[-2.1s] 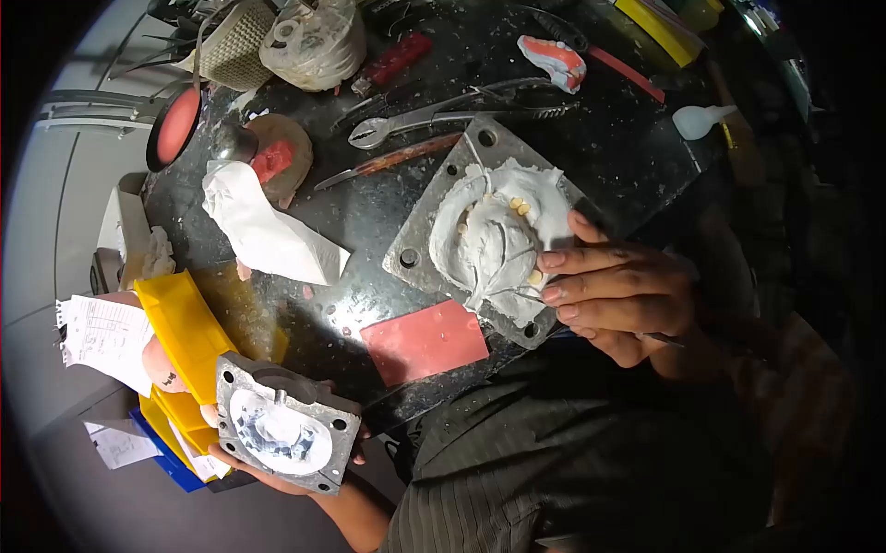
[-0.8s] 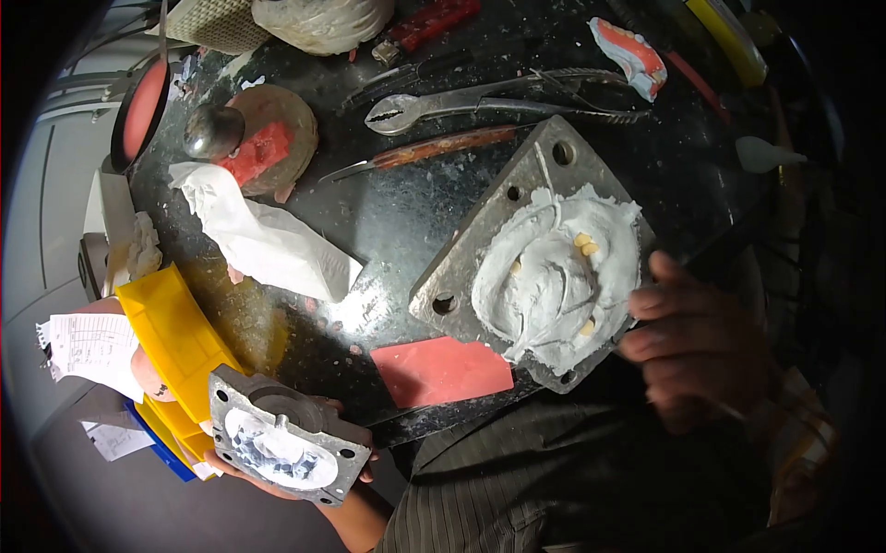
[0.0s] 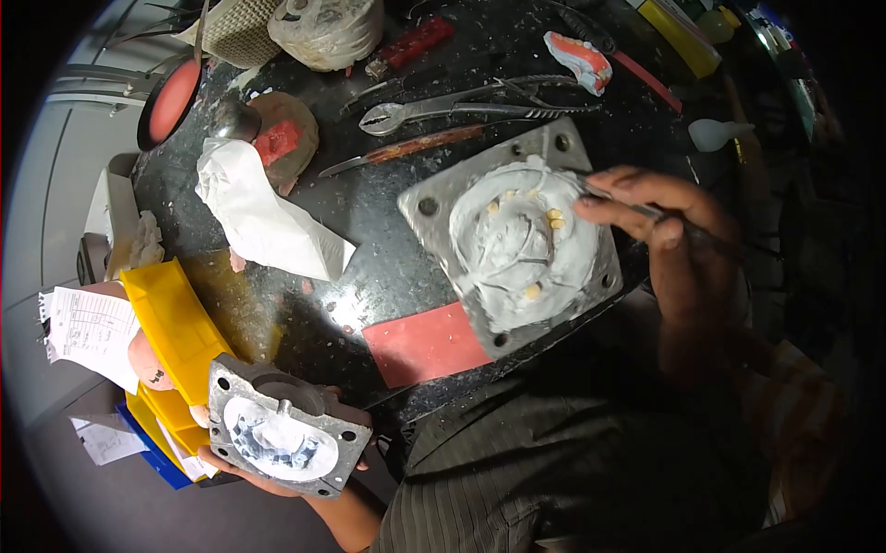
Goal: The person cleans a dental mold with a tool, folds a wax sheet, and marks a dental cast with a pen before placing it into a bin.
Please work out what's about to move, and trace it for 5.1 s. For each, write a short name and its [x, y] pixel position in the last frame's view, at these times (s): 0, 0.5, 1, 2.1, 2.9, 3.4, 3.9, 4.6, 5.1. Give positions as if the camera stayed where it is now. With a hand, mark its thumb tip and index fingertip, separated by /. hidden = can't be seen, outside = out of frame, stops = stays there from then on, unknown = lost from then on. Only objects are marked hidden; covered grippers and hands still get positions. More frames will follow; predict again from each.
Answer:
metal flask half with plaster mound and yellow teeth: [515, 238] [512, 233] [502, 225] [497, 231] [496, 230] [498, 229] [502, 228] [494, 223] [502, 223]
metal flask half with blue dental impression: [287, 429] [288, 431] [289, 439] [288, 448] stops
thin metal carving tool: [664, 218] [677, 291] [674, 285] [626, 282] [624, 288] [627, 301] hidden hidden hidden
left hand: [202, 447]/[227, 373] [201, 456]/[209, 383] [238, 471]/[190, 439] [243, 466]/[197, 446] [245, 460]/[199, 438] [247, 462]/[200, 440] [251, 468]/[204, 445] [253, 464]/[205, 444] [249, 459]/[200, 439]
right hand: [674, 230]/[625, 189] [632, 275]/[613, 238] [630, 263]/[598, 226] [584, 259]/[563, 245] [588, 253]/[573, 244] [581, 259]/[574, 245] [613, 251]/[602, 235] [606, 248]/[596, 224] [660, 244]/[619, 202]

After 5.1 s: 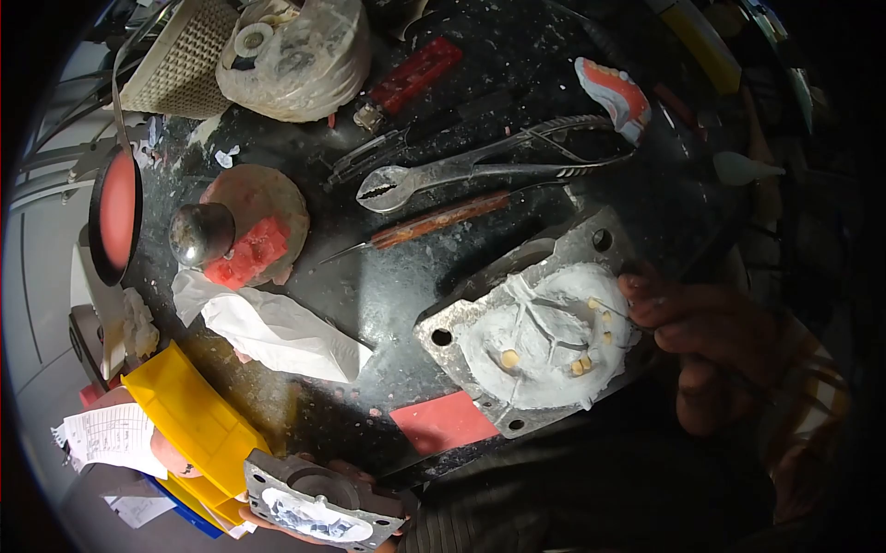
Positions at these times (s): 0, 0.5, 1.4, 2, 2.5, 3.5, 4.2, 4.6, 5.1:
metal flask half with blue dental impression: [323, 506] [315, 501] [309, 506] [312, 505] [305, 505] [312, 502] [315, 486] [315, 479] [319, 499]
thin metal carving tool: hidden [749, 270] hidden hidden hidden hidden [748, 245] [706, 278] [706, 278]
left hand: [292, 523]/[240, 509] [296, 523]/[241, 509] [303, 516]/[246, 504] [352, 504]/[250, 504] [291, 512]/[242, 499] [261, 533]/[238, 470] [246, 506]/[292, 438] [245, 513]/[270, 439] [253, 537]/[257, 470]
right hand: [698, 403]/[666, 329] [769, 298]/[740, 243] [633, 394]/[633, 347] [628, 374]/[628, 346] [644, 371]/[630, 349] [792, 308]/[753, 262] [710, 220]/[680, 202] [691, 235]/[714, 201] [558, 417]/[552, 272]

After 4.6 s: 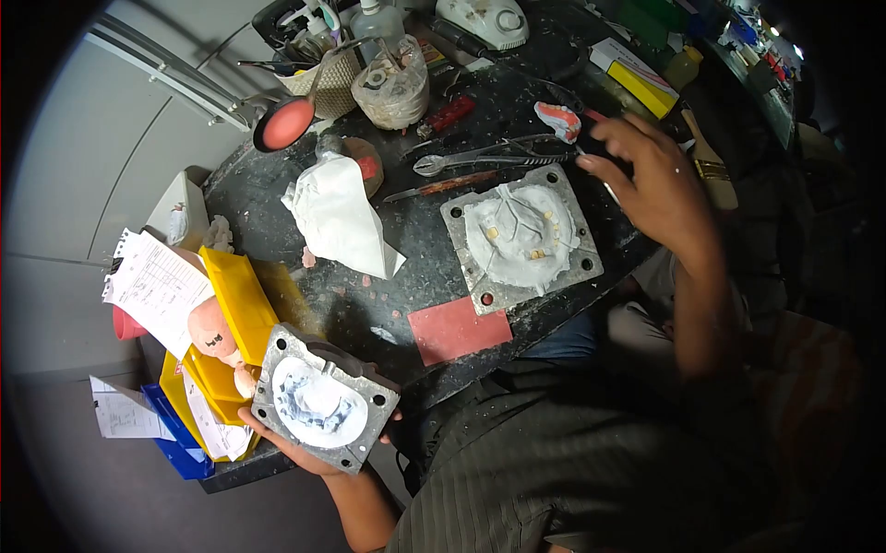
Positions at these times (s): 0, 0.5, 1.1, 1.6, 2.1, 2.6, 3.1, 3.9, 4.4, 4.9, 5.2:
metal flask half with plaster mound and yellow teeth: [522, 238] [506, 241] [500, 232] [489, 237] [488, 254] [492, 249] [517, 239] [527, 232] [514, 252] [519, 252] [521, 262]
left hand: [242, 415]/[297, 350] [241, 429]/[282, 349] [244, 427]/[272, 354] [242, 435]/[266, 381] [246, 431]/[264, 380] unknown
right hand: [588, 160]/[605, 145] [535, 308]/[511, 186] [525, 297]/[506, 165] [437, 232]/[496, 179] [436, 245]/[479, 203] [472, 304]/[468, 171] [574, 317]/[577, 178] [561, 299]/[580, 175] [561, 300]/[558, 214] [559, 308]/[564, 224] [555, 312]/[573, 261]

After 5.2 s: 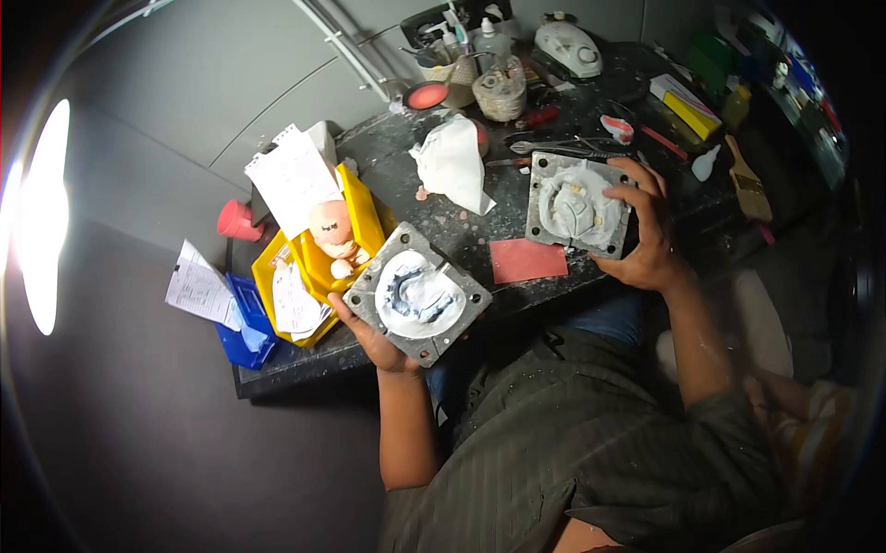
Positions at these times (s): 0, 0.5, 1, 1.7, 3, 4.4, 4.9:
metal flask half with plaster mound and yellow teeth: [579, 205] [714, 160] hidden [845, 288] hidden hidden hidden
metal flask half with blue dental impression: [417, 293] [467, 267] [672, 197] [750, 209] [772, 317] hidden hidden
left hand: [326, 303]/[373, 249] [364, 266]/[427, 218] [601, 125]/[680, 162] [713, 142]/[766, 197] [766, 241]/[778, 287] [783, 341]/[771, 279] [702, 242]/[658, 145]
right hand: [602, 249]/[608, 187] [697, 215]/[792, 193] unknown

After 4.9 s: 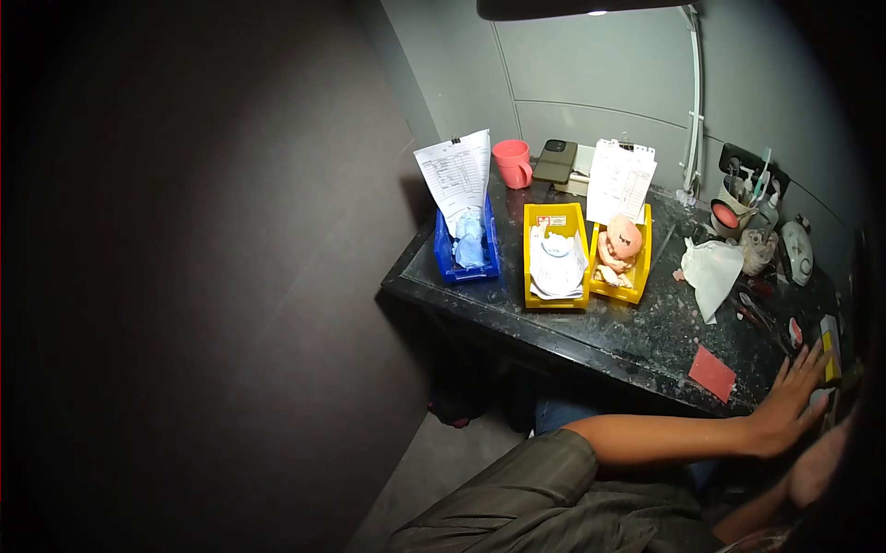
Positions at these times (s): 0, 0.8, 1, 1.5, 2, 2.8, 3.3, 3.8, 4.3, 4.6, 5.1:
yellow bin with paper and white casts: [555, 256] [555, 256] [555, 252] [541, 245] stops
white paper tissue: [712, 274] [712, 274] [712, 274] [712, 274] [712, 283] [775, 356] [787, 358] [729, 358] [730, 373] [793, 344] [769, 338]
left hand: [815, 419]/[825, 354] [559, 301]/[545, 272] [557, 298]/[544, 285] [527, 287]/[515, 266] [708, 299]/[716, 261] [713, 346]/[730, 309] [710, 379]/[717, 341] [707, 377]/[711, 352] [713, 380]/[707, 351] [711, 380]/[710, 346] [713, 382]/[715, 339]

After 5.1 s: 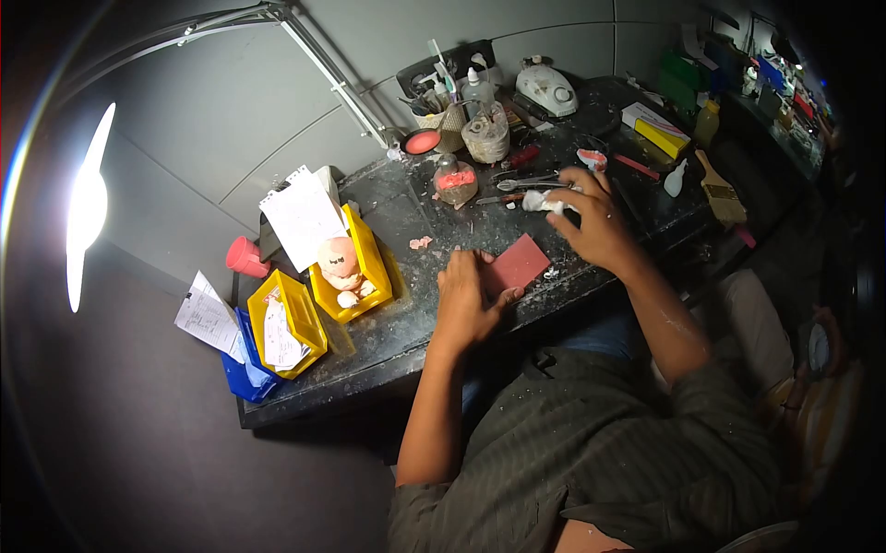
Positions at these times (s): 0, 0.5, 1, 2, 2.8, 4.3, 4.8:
pink wax sheet: [514, 267] [496, 267] [469, 259] [481, 268] [482, 271] [491, 275] [482, 271]
left hand: [520, 290]/[486, 258] [500, 269]/[481, 252] [463, 258]/[460, 245] [479, 269]/[480, 258] [474, 263]/[485, 263] [486, 265]/[495, 270] [466, 261]/[476, 261]
right hand: [558, 212]/[554, 194] [513, 254]/[510, 237] [496, 263]/[493, 239] [492, 265]/[492, 252] [496, 263]/[497, 253] [502, 261]/[505, 255] [493, 265]/[494, 243]

